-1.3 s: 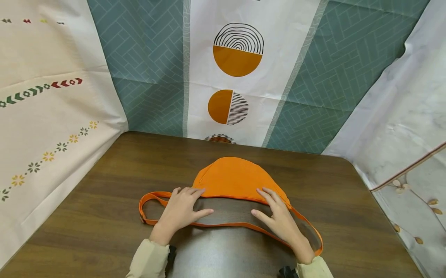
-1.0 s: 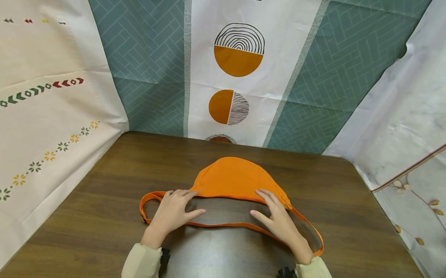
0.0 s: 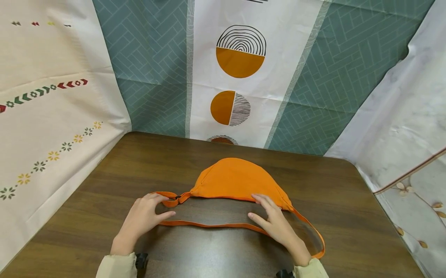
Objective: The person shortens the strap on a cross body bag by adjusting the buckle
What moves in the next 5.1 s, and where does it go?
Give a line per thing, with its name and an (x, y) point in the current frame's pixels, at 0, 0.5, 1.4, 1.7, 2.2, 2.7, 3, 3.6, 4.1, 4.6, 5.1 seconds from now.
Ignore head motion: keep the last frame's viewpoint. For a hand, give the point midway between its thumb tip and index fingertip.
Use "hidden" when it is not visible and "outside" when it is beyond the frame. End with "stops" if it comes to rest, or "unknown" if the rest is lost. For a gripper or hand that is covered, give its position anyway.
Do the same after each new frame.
left hand: (169, 209) (156, 212) (148, 221) (157, 219) (174, 212) (189, 207) (200, 207) (211, 205) (218, 204) (221, 211) (222, 212)
right hand: (247, 205) (246, 206) (245, 208) (243, 208) (240, 209) (226, 206) (222, 204) (218, 202) (224, 211) stops

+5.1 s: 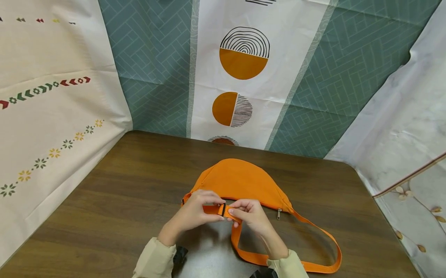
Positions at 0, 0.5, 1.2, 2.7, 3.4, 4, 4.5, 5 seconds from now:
left hand: (224, 213) (226, 215) (224, 214) (227, 219) (231, 220) (227, 214) (230, 219) (230, 217)
right hand: (226, 212) (226, 212) (232, 213) (233, 217) (231, 216) (238, 216) (232, 216) (235, 214)

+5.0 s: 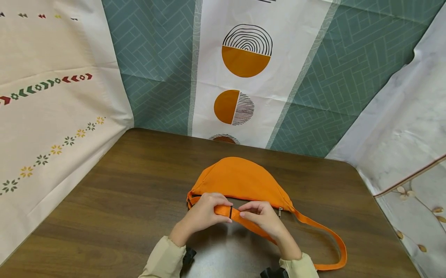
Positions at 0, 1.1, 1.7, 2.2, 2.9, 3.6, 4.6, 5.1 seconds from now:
left hand: (231, 215) (233, 220) (232, 216) (232, 217) (232, 215) (231, 213) (219, 208) (216, 211)

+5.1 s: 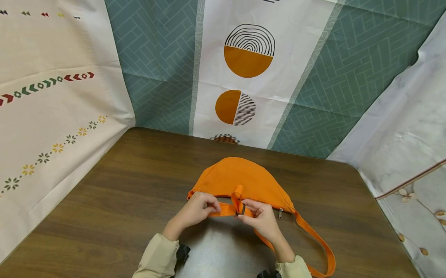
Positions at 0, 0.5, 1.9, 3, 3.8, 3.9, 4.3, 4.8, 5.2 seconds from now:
left hand: (217, 212) (214, 211) (198, 203) (229, 212) (210, 205) (209, 205) (209, 204) (223, 209) (235, 213)

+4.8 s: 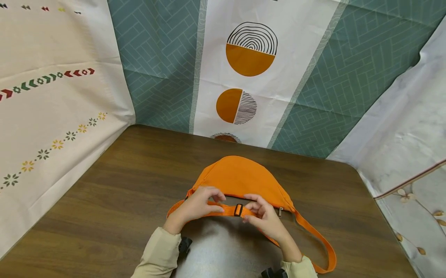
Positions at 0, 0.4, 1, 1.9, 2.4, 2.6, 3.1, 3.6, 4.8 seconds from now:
left hand: (223, 208) (236, 212) (236, 212) (239, 213) (237, 211) (235, 210) (236, 211) stops

